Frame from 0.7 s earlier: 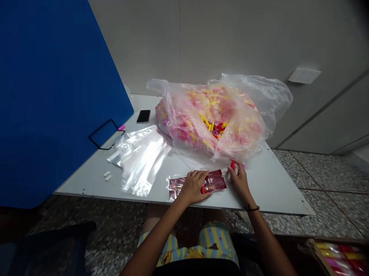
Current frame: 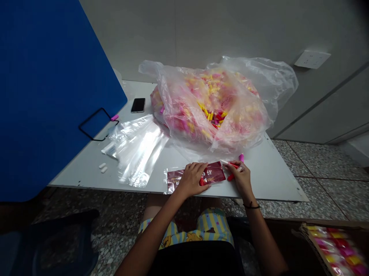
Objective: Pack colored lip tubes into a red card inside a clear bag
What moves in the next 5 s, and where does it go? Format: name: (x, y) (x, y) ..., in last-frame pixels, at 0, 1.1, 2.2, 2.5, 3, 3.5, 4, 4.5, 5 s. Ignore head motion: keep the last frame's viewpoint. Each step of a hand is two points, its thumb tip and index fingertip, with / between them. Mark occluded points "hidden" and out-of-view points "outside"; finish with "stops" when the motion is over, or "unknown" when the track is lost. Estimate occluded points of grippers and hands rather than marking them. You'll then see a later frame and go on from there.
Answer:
red lip tube: (233, 165) (233, 163) (220, 175) (220, 175) (219, 176) (218, 176) (214, 175) stops
right hand: (230, 163)/(232, 163) (233, 164)/(232, 162) (221, 163)/(219, 163) (222, 163)/(219, 164) (215, 162)/(221, 166) (215, 161)/(218, 166) (214, 163)/(214, 162) (217, 160)/(217, 157) (214, 162)/(215, 159)

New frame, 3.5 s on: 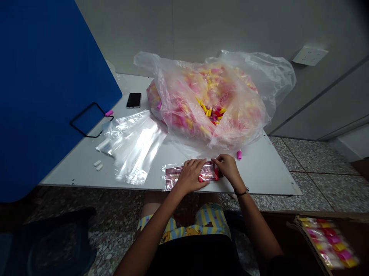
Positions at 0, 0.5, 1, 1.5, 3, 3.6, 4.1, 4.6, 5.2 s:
red lip tube: (216, 172) (212, 171) (213, 170) (212, 172) (205, 172) (203, 174) (201, 174) hidden hidden
left hand: (209, 182)/(209, 160) (209, 182)/(208, 160) (208, 182)/(207, 160) (208, 182)/(207, 159) (208, 182)/(206, 158) (208, 183)/(207, 158) (197, 166)/(200, 155) (206, 174)/(207, 162) (210, 183)/(208, 161)
right hand: (213, 158)/(217, 163) (213, 160)/(212, 158) (216, 157)/(215, 153) (212, 159)/(214, 155) (211, 161)/(212, 155) (209, 169)/(206, 154) (206, 168)/(204, 154) (206, 164)/(204, 155) (220, 159)/(225, 155)

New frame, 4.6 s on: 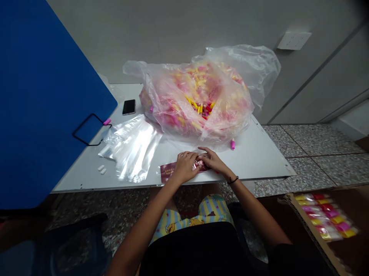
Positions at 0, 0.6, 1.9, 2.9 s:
red lip tube: hidden (214, 152) (210, 164) (208, 165)
left hand: (201, 167)/(201, 155) (206, 175)/(201, 154) stops
right hand: (199, 157)/(197, 149) (211, 151)/(216, 146) (209, 153)/(210, 153) (202, 153)/(206, 156)

